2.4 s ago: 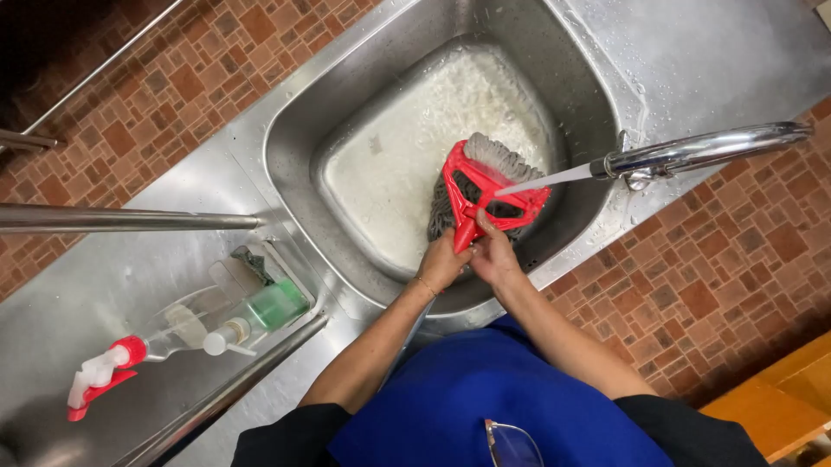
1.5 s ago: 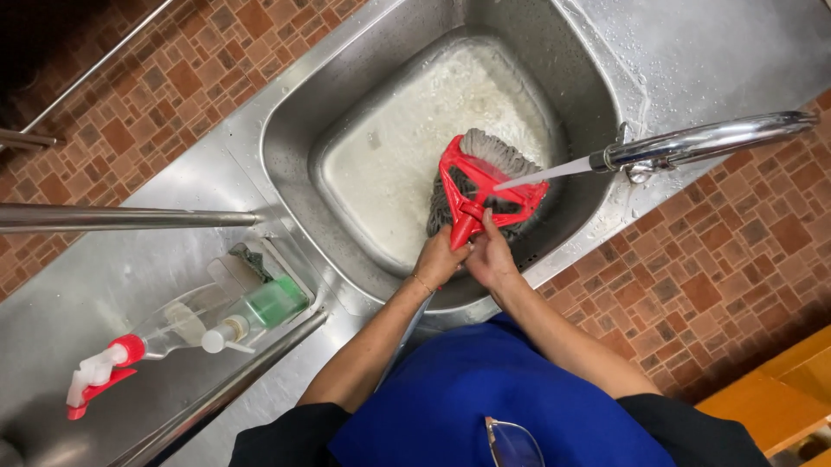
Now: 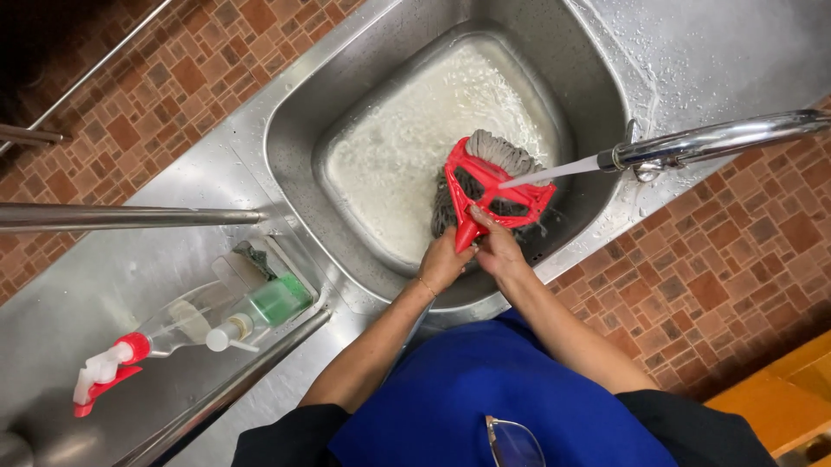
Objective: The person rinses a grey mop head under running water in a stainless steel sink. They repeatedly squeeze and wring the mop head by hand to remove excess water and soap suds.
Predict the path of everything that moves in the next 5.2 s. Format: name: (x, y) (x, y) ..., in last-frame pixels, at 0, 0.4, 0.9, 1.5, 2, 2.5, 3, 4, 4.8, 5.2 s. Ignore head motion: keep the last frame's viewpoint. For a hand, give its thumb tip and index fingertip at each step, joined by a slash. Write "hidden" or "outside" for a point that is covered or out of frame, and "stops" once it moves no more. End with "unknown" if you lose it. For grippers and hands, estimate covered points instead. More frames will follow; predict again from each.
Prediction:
grey string mop with red plastic clamp and metal handle: (491, 193) (490, 196) (483, 207) stops
left hand: (476, 248)/(464, 242) (474, 254)/(464, 248) (468, 267)/(455, 259) (470, 267)/(456, 259) (470, 267)/(456, 259) (468, 265)/(457, 258) (467, 267)/(456, 261) (465, 267)/(454, 259) (470, 265)/(455, 257) (475, 259)/(463, 255)
right hand: (475, 207)/(474, 207) (474, 215)/(473, 212) (465, 224)/(465, 223) (466, 227)/(469, 225) (468, 228)/(467, 227) (467, 227)/(463, 226) (468, 225)/(469, 225) (474, 237)/(478, 227) (468, 230)/(480, 233) (460, 233)/(476, 237)

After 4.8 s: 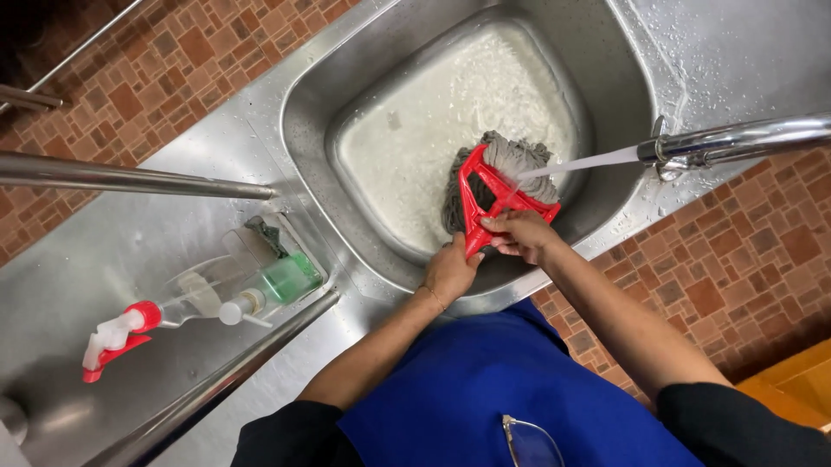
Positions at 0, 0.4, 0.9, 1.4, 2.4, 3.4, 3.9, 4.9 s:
grey string mop with red plastic clamp and metal handle: (503, 198) (502, 198) (499, 200) (496, 199) (491, 187) stops
left hand: (482, 255)/(466, 247) (487, 250)/(474, 246) (491, 223)/(484, 231) (483, 216)/(479, 234) (483, 186)/(473, 204) (485, 203)/(461, 193) (490, 198)/(471, 193) (479, 207)/(465, 209)
right hand: (481, 220)/(492, 224) (475, 222)/(489, 227) (555, 199)/(556, 175) (536, 213)/(542, 183) (527, 208)/(528, 206) stops

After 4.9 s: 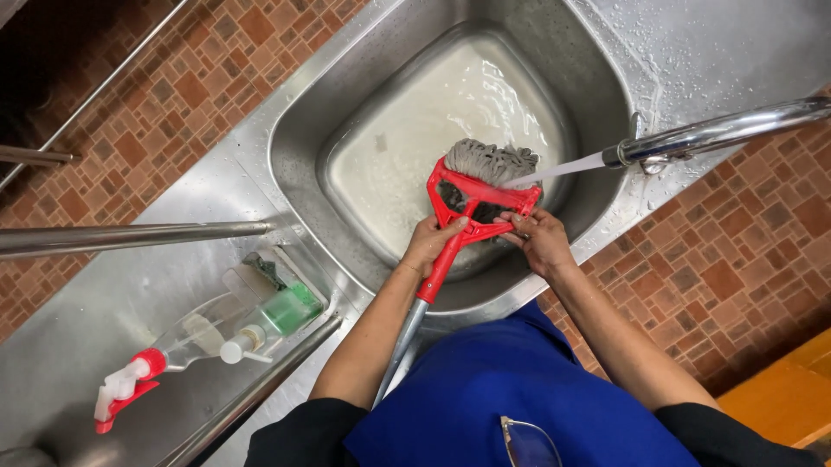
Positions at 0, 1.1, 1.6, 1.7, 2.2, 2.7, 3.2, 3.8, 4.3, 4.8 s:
grey string mop with red plastic clamp and metal handle: (476, 197) (479, 197) (478, 198) (477, 196) (478, 199) (476, 214) (477, 214) (475, 208) (478, 217) (482, 216)
left hand: (470, 219)/(457, 221) (461, 208)/(463, 213) (459, 213)/(464, 224) (457, 211)/(461, 227) (462, 269)/(457, 257) (458, 289)/(451, 263) (458, 289)/(450, 262) (455, 284)/(446, 263) (463, 287)/(456, 267) (466, 288)/(459, 268)
right hand: (513, 213)/(516, 210) (513, 212)/(519, 206) (515, 211)/(519, 205) (515, 209)/(518, 203) (476, 271)/(475, 274) (459, 250)/(439, 211) (448, 249)/(448, 227) (469, 238)/(473, 235) (471, 257)/(461, 235) (461, 248)/(462, 234)

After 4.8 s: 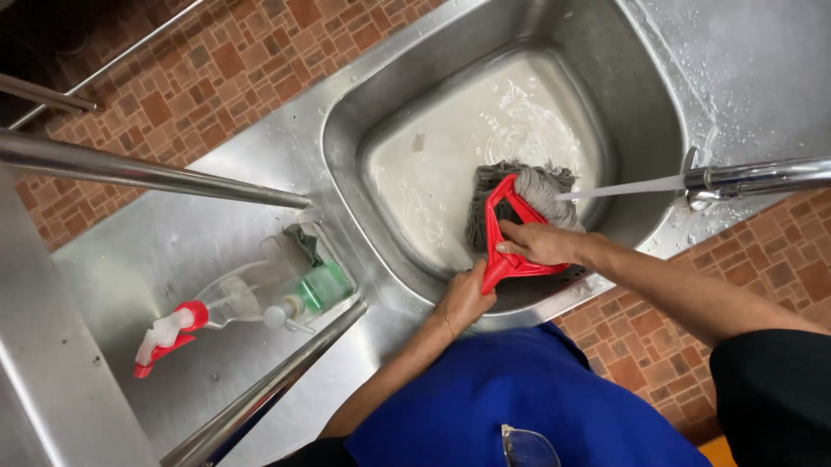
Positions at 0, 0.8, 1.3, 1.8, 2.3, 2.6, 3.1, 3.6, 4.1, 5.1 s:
left hand: (493, 291)/(487, 271) (497, 291)/(489, 271) (497, 290)/(489, 273) (489, 287)/(480, 268) (484, 283)/(475, 265) (484, 283)/(475, 264) (484, 287)/(475, 269) (486, 285)/(476, 263) (514, 252)/(500, 250) (504, 247)/(494, 253)
right hand: (498, 250)/(498, 237) (504, 255)/(502, 244) (497, 257)/(512, 246) (496, 258)/(493, 237) (484, 262)/(490, 239) (495, 260)/(485, 239) (487, 262)/(496, 240) (500, 271)/(511, 253) (502, 273)/(509, 261) (502, 275)/(513, 260)

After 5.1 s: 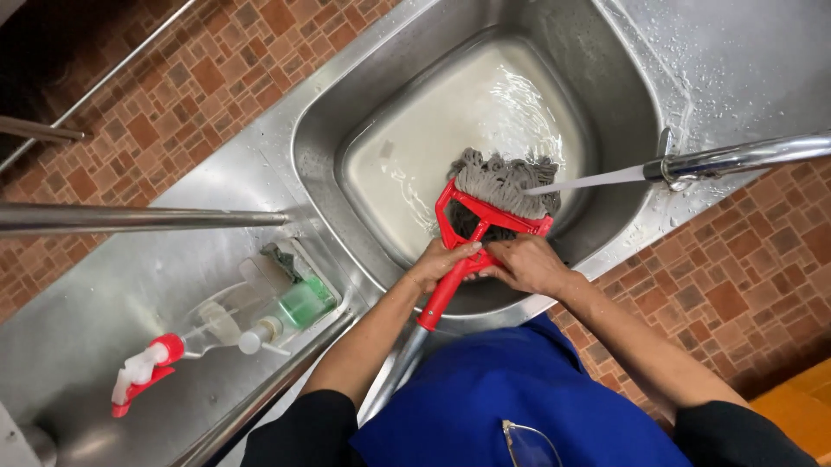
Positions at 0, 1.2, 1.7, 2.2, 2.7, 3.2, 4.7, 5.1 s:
grey string mop with red plastic clamp and metal handle: (488, 218) (503, 200) (515, 183) (507, 140) (510, 169) (516, 191) (528, 178) (525, 176)
left hand: (483, 246)/(475, 252) (478, 286)/(474, 274) (486, 307)/(483, 283) (474, 305)/(473, 270) (475, 272)/(478, 251) (483, 276)/(485, 257) (493, 256)/(495, 241) (495, 253)/(496, 236)
right hand: (483, 274)/(493, 258) (480, 232)/(473, 236) (509, 243)/(508, 244) (491, 165)/(493, 165) (525, 194)/(530, 191) (544, 216)/(547, 216) (518, 208)/(534, 192) (503, 203)/(514, 207)

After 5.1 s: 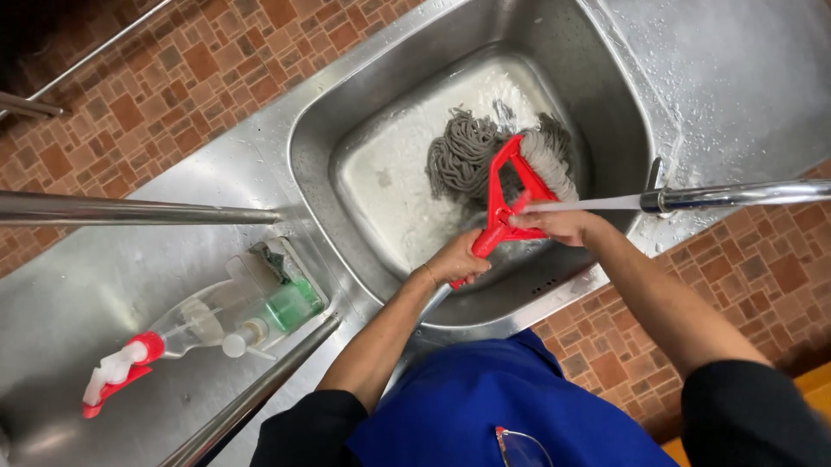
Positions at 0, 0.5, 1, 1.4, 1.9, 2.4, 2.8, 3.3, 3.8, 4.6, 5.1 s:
left hand: (488, 266)/(490, 248) (482, 264)/(483, 246) (477, 261)/(481, 241) (476, 262)/(476, 241) (471, 265)/(476, 244) (469, 263)/(467, 243) (472, 263)/(466, 243) (472, 262)/(469, 240) (475, 266)/(468, 244) (474, 263)/(474, 244) (483, 260)/(485, 237)
right hand: (499, 218)/(509, 222) (492, 217)/(495, 214) (496, 222)/(503, 226) (477, 210)/(492, 205) (490, 222)/(498, 217) (486, 223)/(489, 222) (482, 222)/(492, 223) (484, 229)/(495, 226) (489, 224)/(498, 224) (498, 235)/(502, 199) (505, 229)/(494, 198)

